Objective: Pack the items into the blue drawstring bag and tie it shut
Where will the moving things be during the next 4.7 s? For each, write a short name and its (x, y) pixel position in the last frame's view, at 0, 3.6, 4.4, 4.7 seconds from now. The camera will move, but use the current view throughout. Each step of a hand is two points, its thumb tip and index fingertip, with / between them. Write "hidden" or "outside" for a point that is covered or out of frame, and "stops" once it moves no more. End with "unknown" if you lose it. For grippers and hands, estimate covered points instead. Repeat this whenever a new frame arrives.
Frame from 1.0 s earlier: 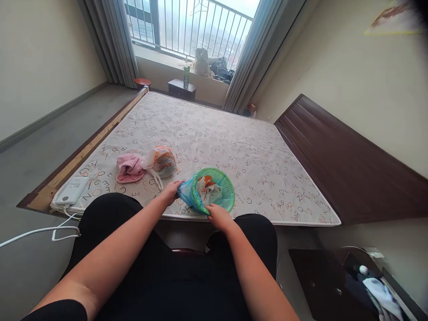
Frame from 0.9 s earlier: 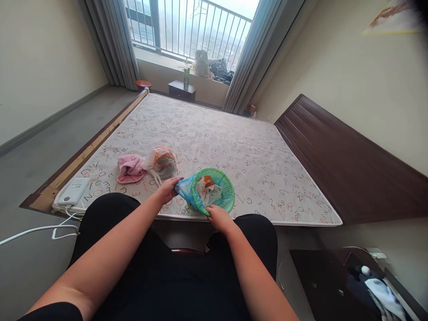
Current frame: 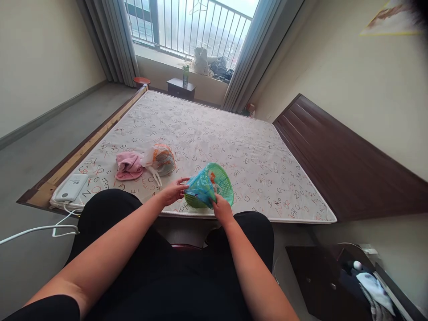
blue drawstring bag: (203, 187) (193, 193) (196, 193) (197, 191)
lime green plastic basket: (212, 189) (196, 190) stops
crumpled white and orange plastic bag: (211, 185) (192, 187) stops
left hand: (190, 186)/(191, 180) (181, 185)/(188, 174) stops
right hand: (211, 198)/(209, 195) (209, 187)/(211, 191) (219, 194)/(222, 193) (222, 182)/(224, 183)

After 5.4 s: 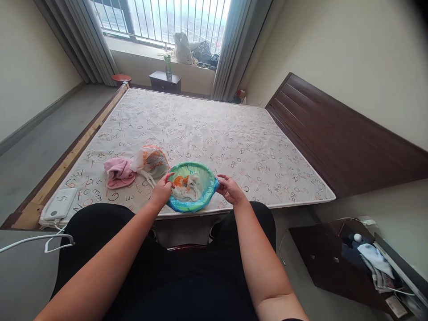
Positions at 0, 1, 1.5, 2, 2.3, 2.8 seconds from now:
blue drawstring bag: (192, 189) (193, 194) (169, 197) (177, 189) (174, 188) (176, 192)
lime green plastic basket: (191, 187) (191, 187) (191, 187) (191, 187) (191, 187) (179, 194)
crumpled white and orange plastic bag: (187, 186) (187, 186) (168, 192) (175, 181) stops
left hand: (171, 184)/(174, 173) (181, 180)/(185, 179) (187, 185)/(186, 182) (200, 190)/(196, 190) (194, 191)/(190, 193) (189, 189)/(187, 193)
right hand: (217, 179)/(218, 177) (215, 192)/(219, 197) (206, 195)/(205, 197) (196, 207)/(187, 200) (190, 205)/(186, 200) (193, 198)/(197, 197)

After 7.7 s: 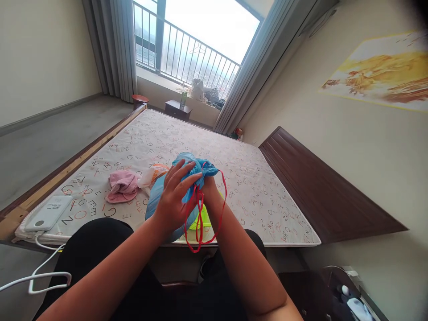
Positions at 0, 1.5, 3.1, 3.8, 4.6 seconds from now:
blue drawstring bag: (177, 192) (196, 197) (202, 204) (210, 203) (204, 204)
left hand: (199, 192)/(203, 176) (178, 161)/(179, 165) (210, 199)/(209, 200) (219, 189)/(215, 191) (217, 195)/(215, 197)
right hand: (184, 170)/(184, 172) (234, 165)/(233, 174) (200, 184)/(196, 190) (226, 188)/(225, 190) (212, 195)/(218, 192)

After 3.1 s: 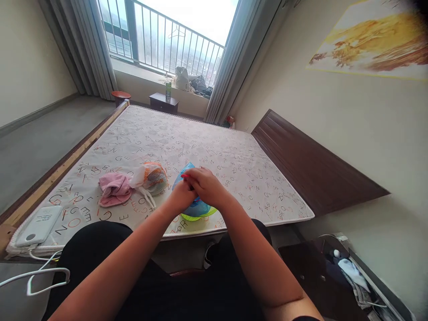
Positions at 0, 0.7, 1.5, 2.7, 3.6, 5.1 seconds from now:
left hand: (201, 191)/(199, 192) (207, 180)/(205, 182) (206, 186)/(205, 188) (199, 180)/(195, 184) (200, 178)/(195, 182) (199, 181)/(196, 187)
right hand: (187, 177)/(184, 183) (215, 178)/(214, 180) (203, 187)/(208, 182) (204, 185)/(205, 186) (193, 195)/(200, 192) (195, 193)/(201, 185)

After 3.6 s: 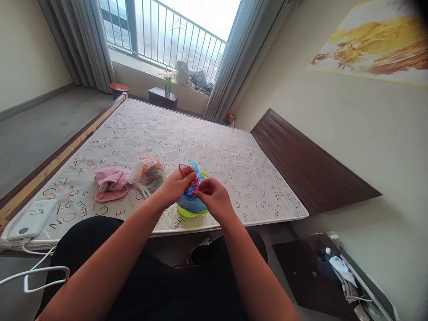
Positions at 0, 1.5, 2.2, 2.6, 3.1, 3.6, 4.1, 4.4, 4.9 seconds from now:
right hand: (193, 192)/(199, 188) (195, 190)/(201, 181) (199, 194)/(201, 191) (215, 176)/(205, 181) (200, 196)/(201, 188) (189, 192)/(195, 191) (188, 190)/(197, 180) (188, 193)/(198, 185) (189, 188)/(199, 184)

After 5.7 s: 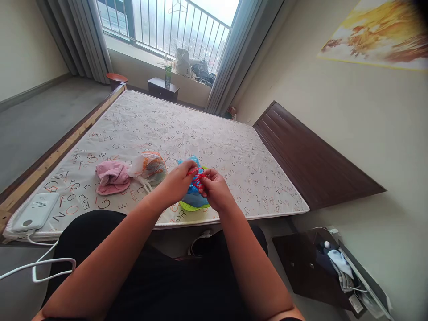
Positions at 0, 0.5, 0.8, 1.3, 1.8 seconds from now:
right hand: (198, 174)/(204, 177) (205, 174)/(210, 175) (201, 177)/(206, 178) (208, 172)/(209, 178) (202, 175)/(200, 178)

